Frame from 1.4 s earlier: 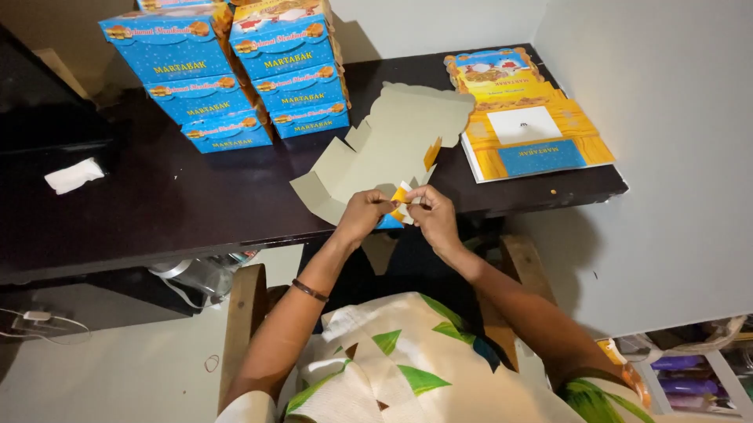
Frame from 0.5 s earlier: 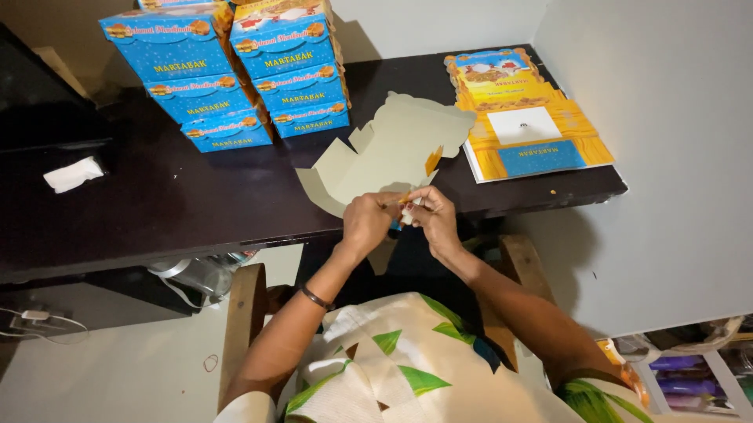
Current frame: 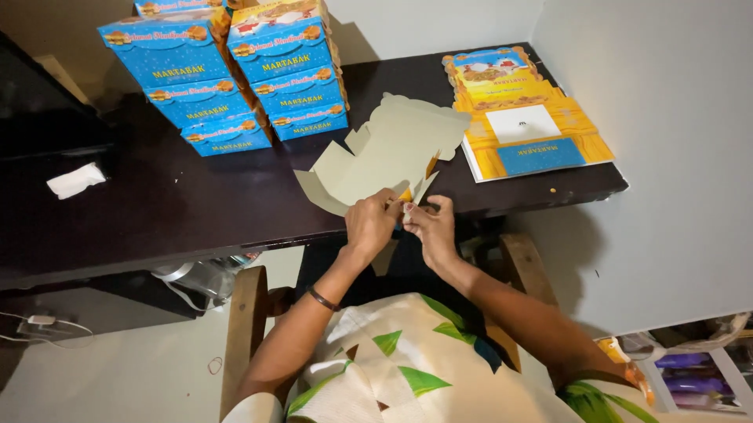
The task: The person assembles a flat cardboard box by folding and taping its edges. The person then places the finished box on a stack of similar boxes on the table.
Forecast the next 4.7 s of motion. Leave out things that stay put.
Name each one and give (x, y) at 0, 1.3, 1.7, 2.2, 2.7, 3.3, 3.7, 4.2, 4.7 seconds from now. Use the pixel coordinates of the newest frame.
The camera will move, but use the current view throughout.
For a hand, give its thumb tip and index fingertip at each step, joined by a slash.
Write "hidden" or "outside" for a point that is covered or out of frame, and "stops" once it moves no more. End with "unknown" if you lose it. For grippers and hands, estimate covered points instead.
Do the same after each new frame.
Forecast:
left hand: (398, 202)/(396, 200) (401, 205)/(402, 202) (400, 205)/(404, 205) (395, 204)/(401, 211) (397, 207)/(404, 210) (405, 216)/(402, 200) (409, 216)/(407, 204) (397, 203)/(395, 199) (393, 204)/(391, 200)
right hand: (409, 204)/(427, 198) (406, 202)/(408, 209) (408, 212)/(410, 212) (405, 211)/(408, 214) (404, 209)/(406, 212) (408, 203)/(409, 208) (407, 204)/(408, 208) (421, 193)/(415, 197) (418, 198)/(412, 200)

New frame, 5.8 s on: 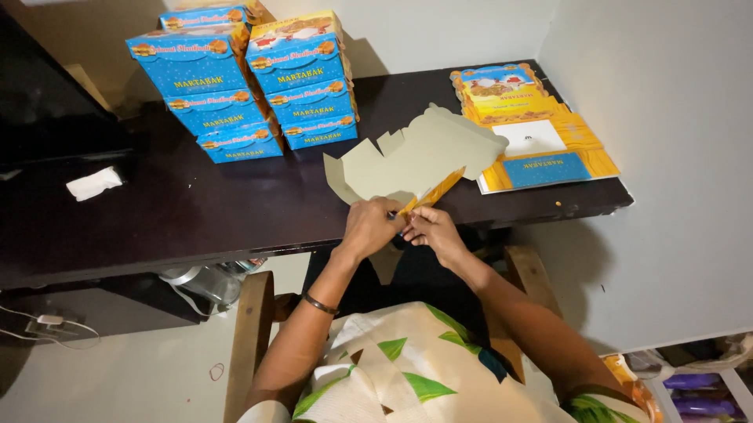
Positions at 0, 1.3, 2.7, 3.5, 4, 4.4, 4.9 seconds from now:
blue and yellow cardboard box: (411, 167) (387, 157) (390, 157) (382, 146) (395, 140) (402, 145) (401, 133)
left hand: (404, 219)/(406, 214) (422, 214)/(413, 211) (422, 209)/(410, 211) (411, 176)/(394, 195) (316, 160)/(334, 144) (343, 187)/(358, 163) (354, 165)/(355, 150)
right hand: (410, 217)/(405, 222) (431, 181)/(433, 184) (438, 199)/(430, 204) (431, 203)/(438, 182) (460, 175)/(458, 162) (460, 168)/(462, 151) (456, 165)/(460, 148)

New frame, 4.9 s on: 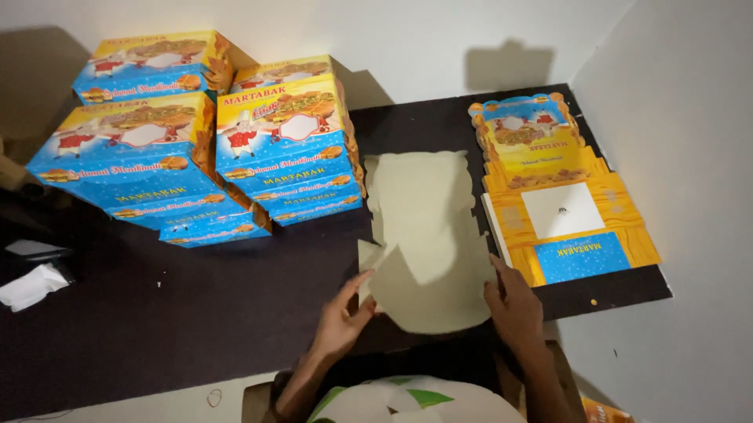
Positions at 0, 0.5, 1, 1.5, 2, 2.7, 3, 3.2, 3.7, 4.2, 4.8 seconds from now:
blue and yellow cardboard box: (425, 243) (432, 232) (437, 223) (429, 211) (426, 212) (426, 214) (426, 215) (426, 214) (429, 216) stops
left hand: (373, 300)/(371, 270) (380, 282)/(367, 256) (387, 290)/(385, 280) (385, 287)/(384, 272) (388, 287)/(390, 274) (395, 276)/(394, 275) (397, 275)/(398, 277) (400, 276)/(399, 278) (403, 276)/(402, 279) (401, 275)/(402, 272) (392, 278)/(397, 276)
right hand: (490, 285)/(493, 257) (396, 318)/(399, 277) (408, 290)/(410, 285) (420, 281)/(418, 286) (409, 281)/(405, 274) (407, 278)/(406, 268) (407, 279)/(408, 272) (406, 281)/(408, 271) (407, 281)/(412, 269) (408, 279)/(410, 263) (416, 278)/(408, 261)

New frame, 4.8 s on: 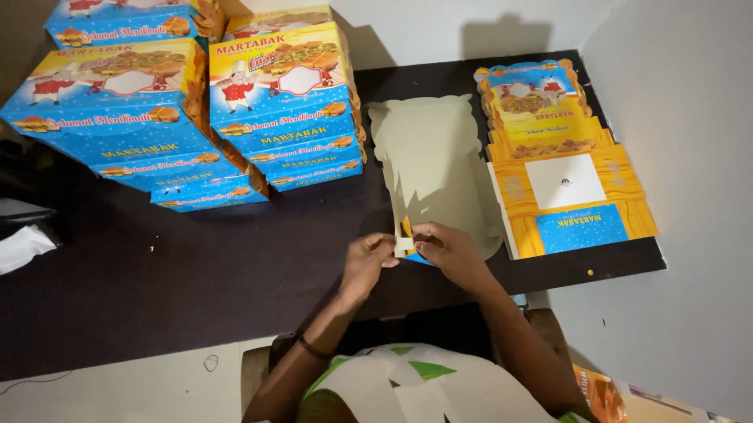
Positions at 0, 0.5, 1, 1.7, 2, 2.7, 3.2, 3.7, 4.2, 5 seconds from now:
left hand: (393, 244)/(398, 243) (409, 249)/(410, 246) (413, 247)/(413, 249) (417, 269)/(417, 240) (417, 271)/(412, 243) (419, 259)/(406, 241) (416, 258)/(410, 241) (424, 271)/(415, 238) (429, 278)/(417, 238) (416, 273)/(407, 241)
right hand: (418, 245)/(411, 227) (416, 251)/(411, 232) (418, 249)/(423, 236) (421, 247)/(420, 236) (421, 252)/(420, 240) (421, 249)/(422, 244) (430, 253)/(427, 238) (423, 243)/(428, 253) (407, 241)/(424, 255) (408, 242)/(408, 251)

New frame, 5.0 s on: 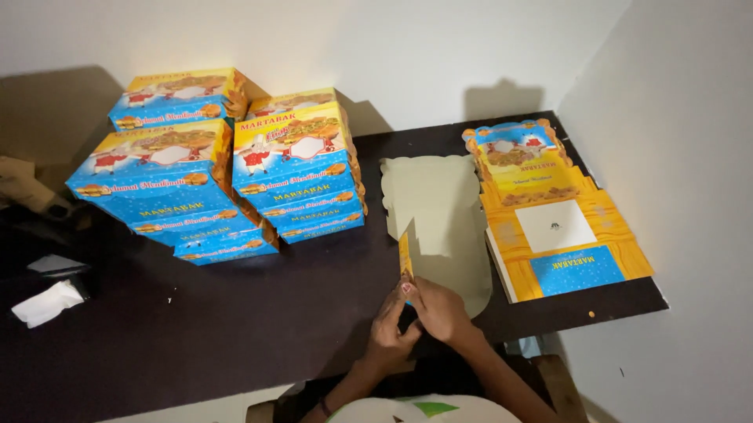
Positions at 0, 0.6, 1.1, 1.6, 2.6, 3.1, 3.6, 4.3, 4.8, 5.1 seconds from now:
left hand: (417, 317)/(406, 286) (408, 310)/(403, 280) (408, 303)/(406, 278) (406, 303)/(407, 278) (402, 307)/(403, 285) (388, 287)/(385, 266) (399, 236)/(390, 235) (390, 236)/(390, 236) (383, 235)/(383, 238) (378, 237)/(378, 238)
right hand: (407, 287)/(409, 297) (407, 291)/(410, 293) (407, 288)/(413, 297) (406, 287)/(415, 301) (406, 290)/(414, 302) (408, 299)/(421, 314) (408, 304)/(422, 308) (409, 303)/(410, 301) (478, 222)/(488, 237) (475, 223)/(480, 233)

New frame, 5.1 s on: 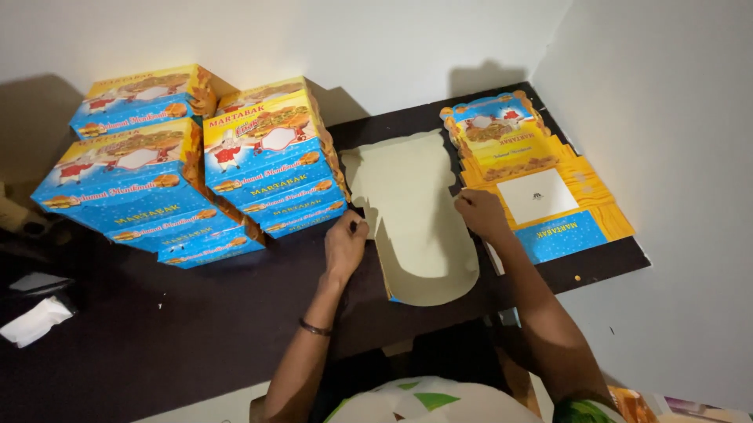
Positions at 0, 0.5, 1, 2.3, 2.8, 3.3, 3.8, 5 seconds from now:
blue and yellow cardboard box: (416, 221) (412, 240) (412, 247) (424, 263) (425, 270) (424, 269) (423, 254) (423, 268)
left hand: (362, 224)/(362, 225) (367, 226)/(370, 234) (370, 261)/(373, 240) (358, 260)/(362, 266) (367, 262)/(369, 265) stops
right hand: (458, 200)/(464, 211) (453, 220)/(457, 225) (373, 225)/(387, 228) (383, 268)/(388, 265) (385, 268)/(393, 262) (379, 268)/(390, 265) (385, 267)/(394, 262) (376, 254)/(387, 263)

